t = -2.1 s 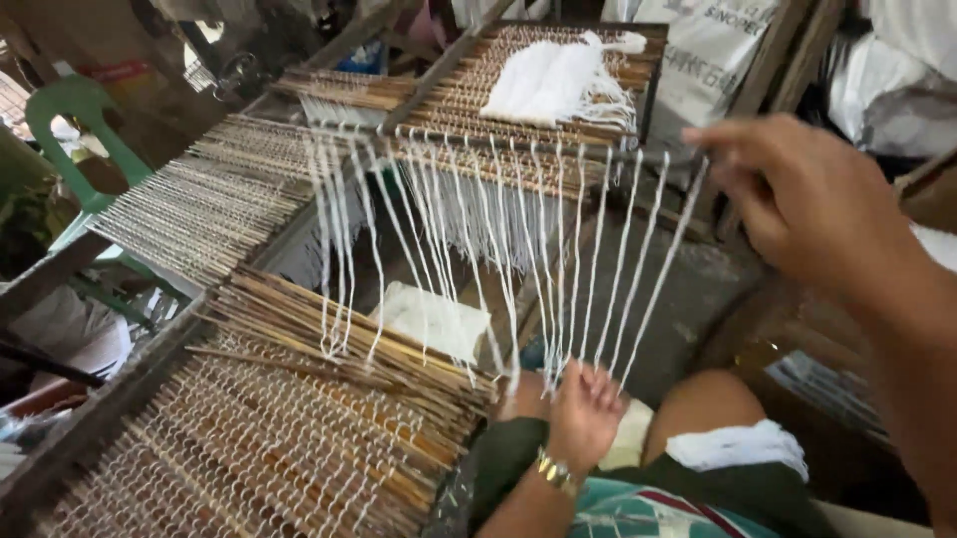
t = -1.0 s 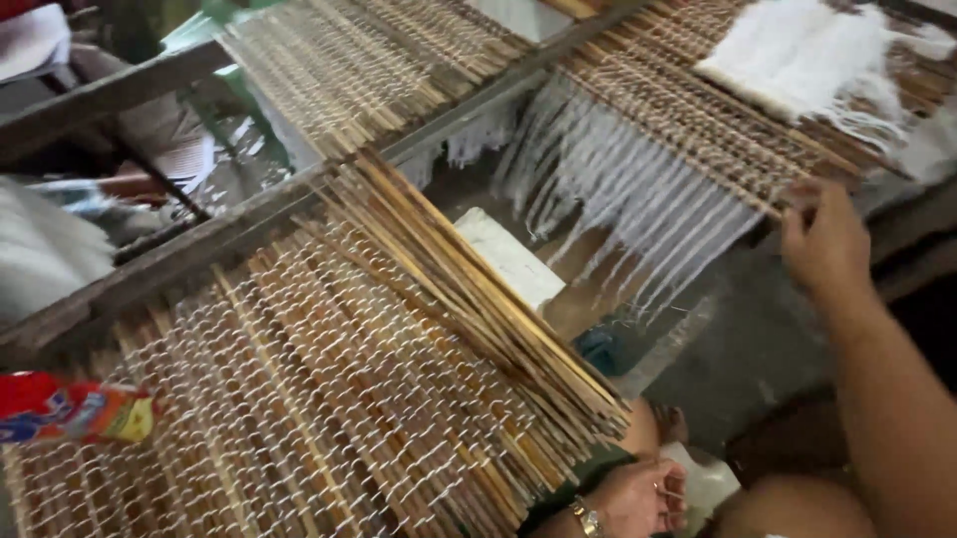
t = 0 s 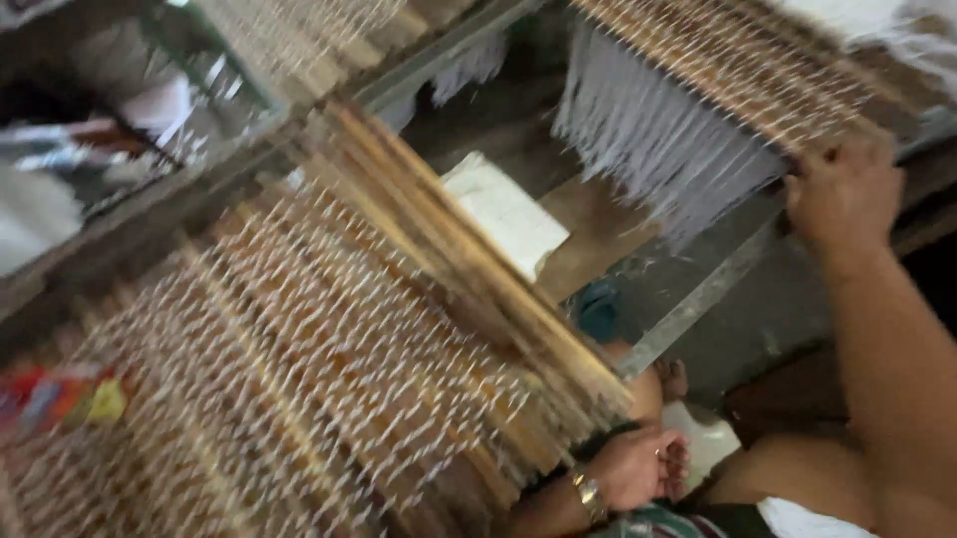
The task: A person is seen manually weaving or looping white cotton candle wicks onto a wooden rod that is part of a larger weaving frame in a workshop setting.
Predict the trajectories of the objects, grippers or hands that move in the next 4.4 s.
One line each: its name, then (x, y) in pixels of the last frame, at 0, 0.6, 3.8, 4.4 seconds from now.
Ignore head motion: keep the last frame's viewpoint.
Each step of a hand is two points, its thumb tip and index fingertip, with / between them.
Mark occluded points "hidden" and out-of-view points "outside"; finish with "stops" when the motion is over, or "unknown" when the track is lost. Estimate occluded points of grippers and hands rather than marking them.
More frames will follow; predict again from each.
dark wooden rod strung with wicks: (691, 84) (712, 112) stops
light yellow wooden rod: hidden hidden (940, 491) outside
bundle of white cotton wicks: (812, 522) hidden outside outside
left hand: (672, 431)/(685, 447) (667, 428)/(674, 441) outside outside
right hand: (787, 182)/(795, 153) (566, 325)/(557, 290) outside outside

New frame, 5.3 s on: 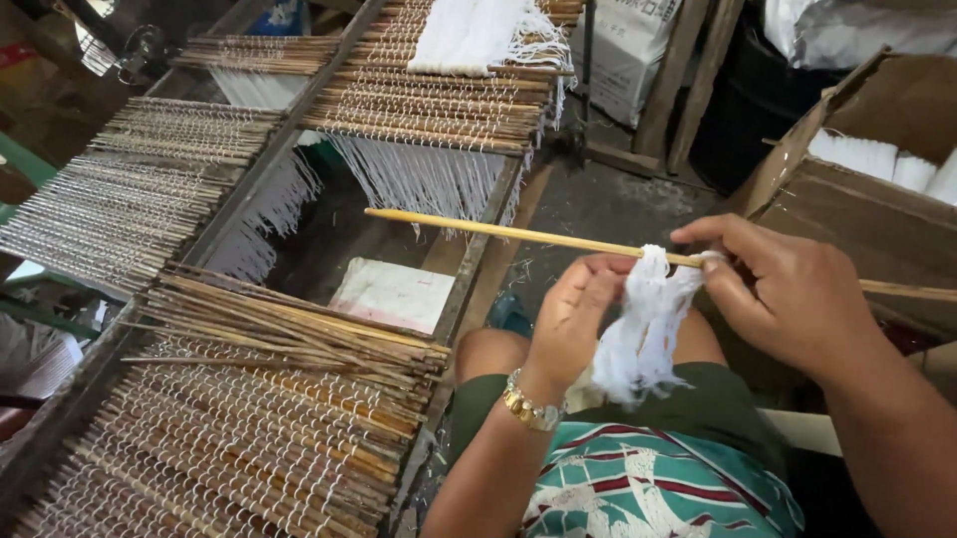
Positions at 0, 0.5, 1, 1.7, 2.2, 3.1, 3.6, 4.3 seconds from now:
light yellow wooden rod: (658, 256) (663, 264) (655, 274) (648, 278) (652, 274) (651, 264) (647, 261) (630, 250)
bundle of white cotton wicks: (646, 321) (678, 328) (651, 330) (654, 334) (648, 332) (641, 321) (664, 327) (634, 338)
left hand: (612, 273)/(631, 271) (622, 284)/(619, 258) (645, 294)/(652, 285) (644, 301)/(652, 293) (589, 281)/(608, 284) (604, 278)/(610, 263) (592, 277)/(587, 253) (525, 241)/(534, 267)
right hand: (712, 265)/(685, 244) (689, 270)/(698, 277) (695, 275)/(679, 262) (660, 296)/(674, 282) (680, 281)/(665, 269) (675, 273)/(679, 267) (686, 266)/(684, 262) (660, 259)/(662, 249)

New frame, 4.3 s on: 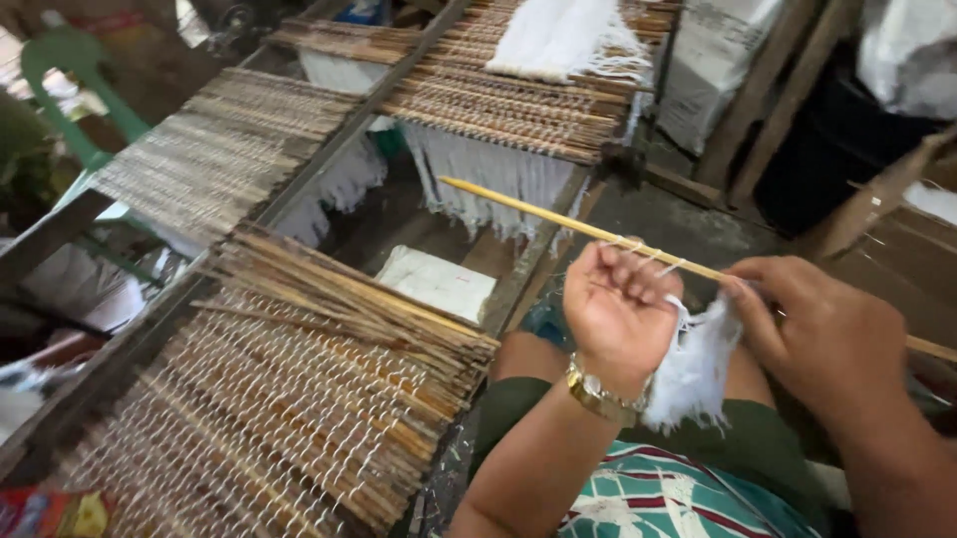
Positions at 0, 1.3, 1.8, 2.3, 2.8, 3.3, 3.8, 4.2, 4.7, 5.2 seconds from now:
light yellow wooden rod: (703, 271) (792, 225) (746, 287) (745, 289) (736, 283) (719, 288) (720, 283) (729, 286) (718, 279) (705, 285)
bundle of white cotton wicks: (697, 359) (813, 286) (762, 383) (764, 363) (787, 385) (756, 363) (769, 368) (764, 374) (758, 369) (787, 375)
left hand: (597, 246)/(604, 272) (746, 274)/(761, 263) (797, 332)/(795, 323) (774, 327)/(782, 319) (770, 330)/(778, 326) (757, 322)/(768, 320) (764, 326)/(766, 319) (759, 321)/(771, 317) (766, 336)/(767, 337) (718, 299)/(718, 296)
right hand: (735, 284)/(736, 274) (842, 267)/(842, 246) (855, 305)/(831, 299) (817, 317)/(827, 312) (841, 304)/(825, 315) (794, 325)/(818, 322) (822, 315)/(804, 319) (796, 325)/(820, 327) (823, 315)/(816, 320) (815, 321)/(809, 313)

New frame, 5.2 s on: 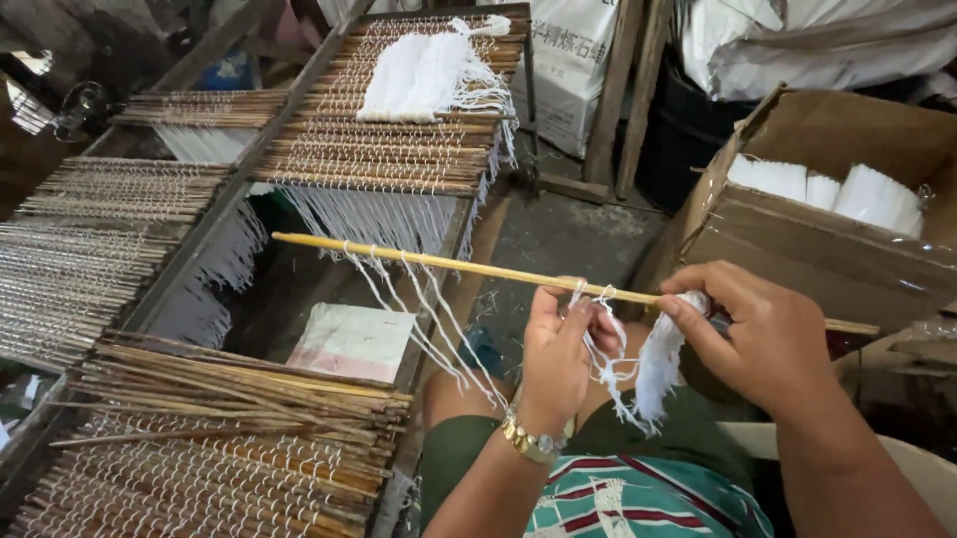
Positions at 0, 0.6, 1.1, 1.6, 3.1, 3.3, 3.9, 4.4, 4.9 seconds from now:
light yellow wooden rod: (579, 287) (599, 285) (598, 276) (575, 267) (659, 208) (643, 236) (594, 278) (573, 280) (551, 282)
bundle of white cotton wicks: (661, 353) (637, 347) (636, 351) (615, 363) (701, 297) (671, 309) (681, 370) (647, 341) (653, 360)
left hand: (592, 297)/(593, 294) (587, 308)/(593, 306) (564, 298)/(558, 310) (497, 268)/(508, 284) (474, 222)/(476, 185) (602, 285)/(616, 283) (672, 320)/(676, 315) (617, 302)/(635, 297) (588, 301)/(588, 303)
right hand: (669, 300)/(666, 293) (663, 302)/(662, 289) (682, 296)/(638, 270) (647, 290)/(636, 272) (742, 215)/(743, 215) (715, 254)/(708, 232) (708, 297)/(694, 287) (699, 302)/(684, 284) (662, 308)/(683, 302)

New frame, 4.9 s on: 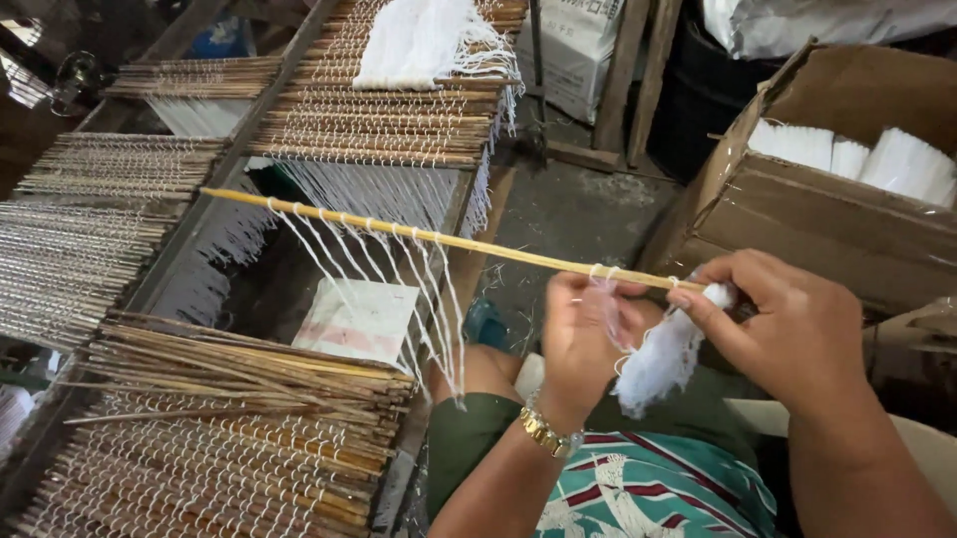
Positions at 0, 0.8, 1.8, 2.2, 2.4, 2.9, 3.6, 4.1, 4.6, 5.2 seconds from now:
light yellow wooden rod: (561, 265) (559, 263) (553, 255) (549, 247) (574, 240) (581, 227) (594, 203) (554, 234) (543, 225) (528, 230)
bundle of white cotton wicks: (667, 348) (672, 340) (649, 339) (640, 336) (639, 330) (653, 322) (678, 306) (675, 337) (663, 336) (649, 349)
left hand: (600, 286)/(600, 287) (675, 320)/(667, 301) (565, 272)/(566, 291) (542, 256)/(551, 286) (458, 247)/(469, 255) (484, 300)/(509, 326) (654, 222)/(687, 213) (662, 283)/(659, 261) (581, 261)/(601, 250) (640, 286)/(653, 276)
right hand: (679, 294)/(702, 287) (701, 281)/(678, 277) (683, 274)/(681, 266) (663, 273)/(660, 263) (694, 265)/(695, 254) unknown

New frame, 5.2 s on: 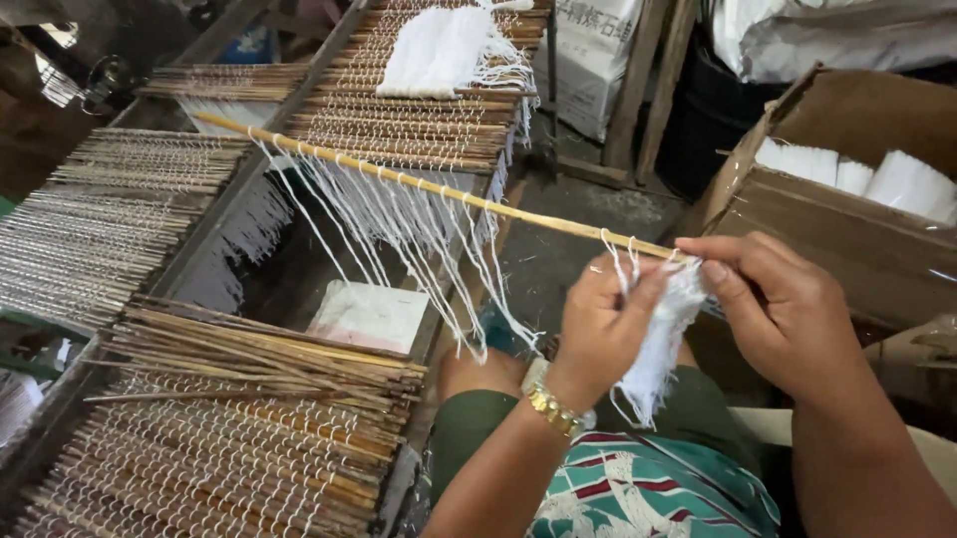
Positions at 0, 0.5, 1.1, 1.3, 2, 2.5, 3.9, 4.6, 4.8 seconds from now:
light yellow wooden rod: (550, 223) (542, 238) (543, 235) (537, 233) (534, 225) (589, 179) (525, 215) (514, 218) (515, 218)
bundle of white cotton wicks: (664, 336) (668, 332) (656, 325) (662, 326) (636, 331) (704, 283) (676, 294) (653, 317) (650, 311)
left hand: (656, 275)/(668, 268) (665, 284)/(666, 282) (577, 258)/(591, 255) (600, 267)/(600, 278) (496, 245)/(515, 253) (521, 280)/(545, 318) (685, 277)/(672, 250) (653, 274)/(662, 263) (627, 262)/(641, 255)
right hand: (710, 270)/(686, 248) (684, 277)/(699, 269) (704, 274)/(677, 249) (704, 271)/(683, 254) (687, 261)/(682, 255) (740, 199)/(738, 195) (716, 234)/(683, 233) (691, 250)/(671, 239) (687, 255)/(675, 233)

